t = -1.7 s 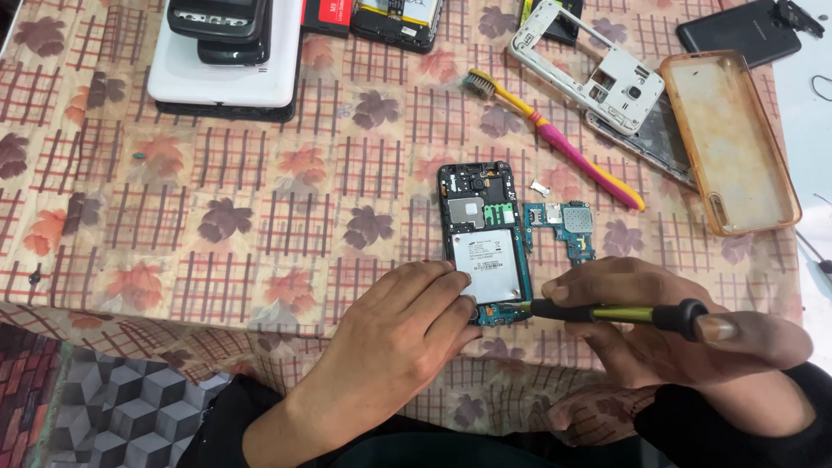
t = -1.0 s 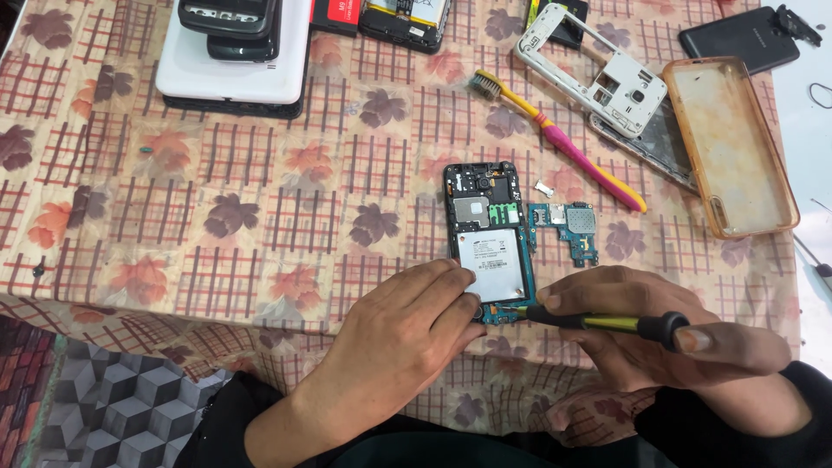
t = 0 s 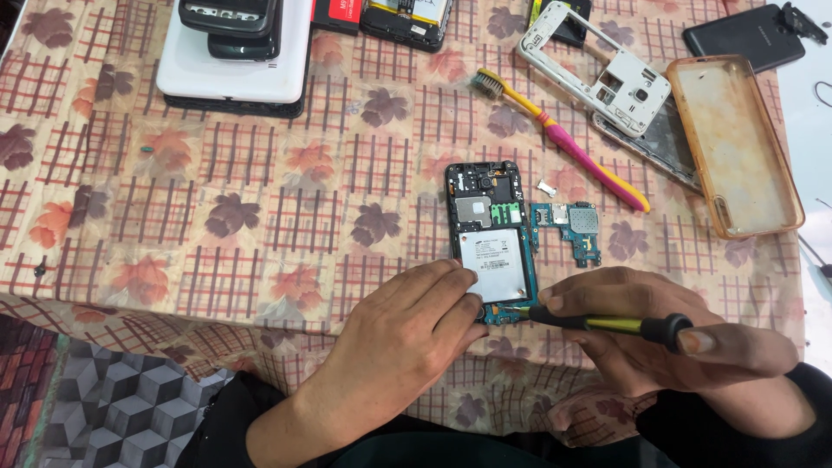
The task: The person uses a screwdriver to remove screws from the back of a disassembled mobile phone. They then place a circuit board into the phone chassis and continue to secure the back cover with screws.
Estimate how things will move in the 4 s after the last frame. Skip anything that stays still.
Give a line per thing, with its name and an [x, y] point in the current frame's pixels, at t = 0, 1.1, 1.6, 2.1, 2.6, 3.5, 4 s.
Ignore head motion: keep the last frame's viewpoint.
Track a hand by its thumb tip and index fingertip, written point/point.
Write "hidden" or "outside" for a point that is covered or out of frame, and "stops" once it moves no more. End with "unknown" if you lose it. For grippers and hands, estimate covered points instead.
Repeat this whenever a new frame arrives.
black and green screwdriver: [599, 321] [605, 322] [605, 319] [605, 319] [608, 315] [616, 321] [621, 322]
left hand: [477, 338]/[472, 304] [478, 339]/[473, 305] [479, 339]/[474, 305] [478, 339]/[473, 304] [477, 339]/[474, 304] [493, 325]/[486, 303] [495, 324]/[490, 304]
right hand: [669, 338]/[579, 312] [693, 332]/[587, 308] [691, 332]/[584, 307] [692, 332]/[576, 301] [700, 333]/[577, 300] [599, 345]/[600, 293] [610, 350]/[604, 295]

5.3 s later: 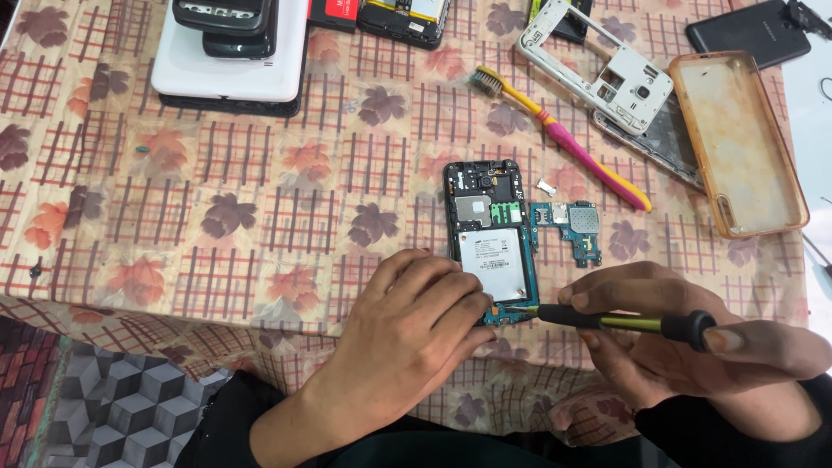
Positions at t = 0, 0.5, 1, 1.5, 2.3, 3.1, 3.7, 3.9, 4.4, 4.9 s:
black and green screwdriver: [614, 321] [597, 318] [560, 325] [573, 298] [599, 230] [529, 319] [514, 317] [523, 317] [586, 281] [592, 281]
open phone chassis with battery: [490, 242] [491, 242] [491, 243] [492, 241] [490, 242] [479, 247] [469, 236] [474, 234] stops
left hand: [487, 343]/[479, 304] [486, 339]/[481, 307] [487, 335]/[482, 308] [477, 335]/[482, 319] [494, 329]/[497, 310] [474, 326]/[471, 322] [466, 310]/[469, 293] [468, 337]/[469, 300] [478, 331]/[472, 303] [478, 329]/[468, 301]
right hand: [625, 362]/[602, 307] [666, 327]/[589, 300] [523, 342]/[574, 319] [582, 314]/[552, 293] [592, 263]/[634, 199] [531, 338]/[517, 313] [514, 328]/[510, 295] [514, 327]/[506, 302] [581, 308]/[640, 250] [574, 320]/[642, 275]

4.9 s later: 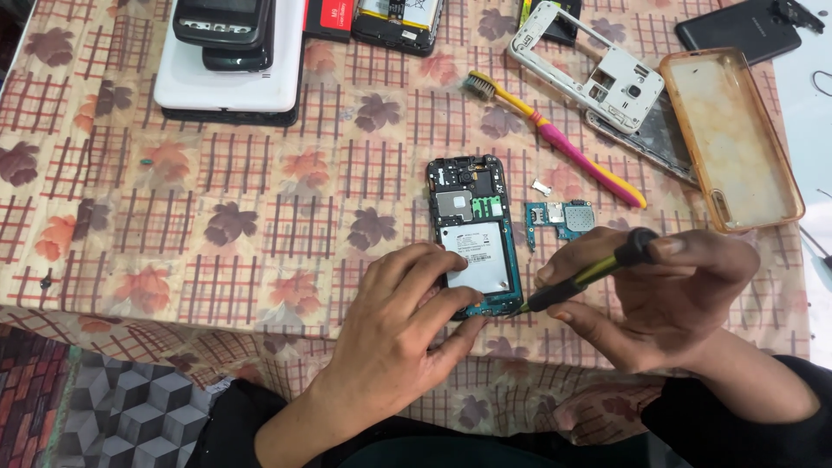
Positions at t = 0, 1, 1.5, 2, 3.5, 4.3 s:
black and green screwdriver: [585, 276] [564, 328] [580, 322] [618, 273] [590, 302] [649, 91]
left hand: [477, 329]/[466, 300] [479, 330]/[469, 306] [489, 325]/[485, 307] [469, 291]/[455, 280] [475, 325]/[470, 310] [362, 246]/[357, 208]
right hand: [569, 315]/[632, 267] [543, 347]/[612, 317] [569, 350]/[621, 314] [596, 283]/[715, 247] [586, 319]/[670, 277] [603, 137]/[627, 94]

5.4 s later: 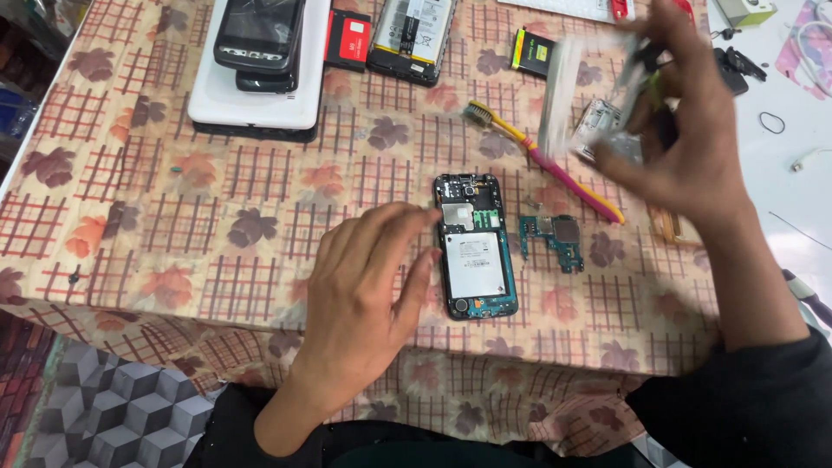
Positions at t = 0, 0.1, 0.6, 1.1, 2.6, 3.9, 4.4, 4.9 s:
black and green screwdriver: [660, 114] [592, 146] [539, 243] [547, 191] [574, 182] stops
teal circuit board: [553, 235] [553, 235] hidden hidden [566, 231] [486, 185] [486, 192] [480, 203]
white plastic phone midframe: [591, 97] [537, 182] [483, 217] [501, 218] [593, 66] stops
left hand: [426, 260]/[423, 219] [415, 247]/[417, 198] [438, 252]/[437, 195] [417, 268]/[440, 195] [444, 271]/[449, 222] [448, 270]/[439, 246] stops
right hand: [585, 151]/[634, 21] [561, 204]/[561, 91] [528, 224]/[478, 177] [528, 188]/[516, 129] [571, 253]/[565, 207] [502, 180]/[487, 157] [503, 216]/[496, 207] [504, 233]/[491, 208]

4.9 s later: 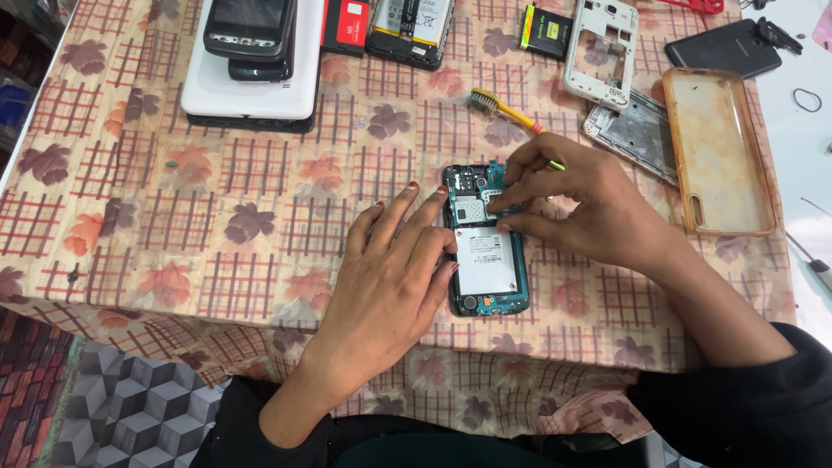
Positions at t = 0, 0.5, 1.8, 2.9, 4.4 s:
left hand: [451, 268]/[443, 244] [451, 268]/[444, 244] [452, 268]/[445, 243] [455, 268]/[447, 240] [487, 323]/[446, 233]
right hand: [508, 229]/[495, 204] [515, 216]/[494, 162] [531, 194]/[516, 179] [509, 215]/[495, 174] [500, 228]/[473, 194]

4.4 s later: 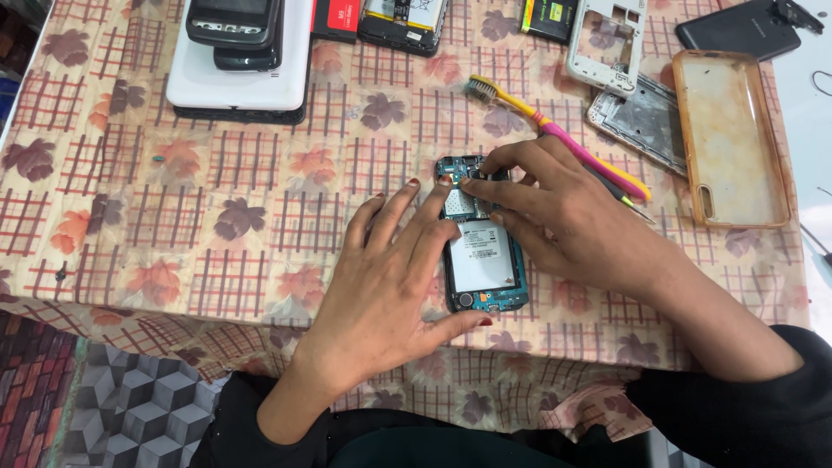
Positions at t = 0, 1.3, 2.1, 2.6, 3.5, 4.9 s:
left hand: [483, 320]/[441, 228] [480, 336]/[439, 189] [473, 330]/[436, 173] [472, 331]/[437, 196] [474, 324]/[437, 204] [471, 327]/[437, 177]

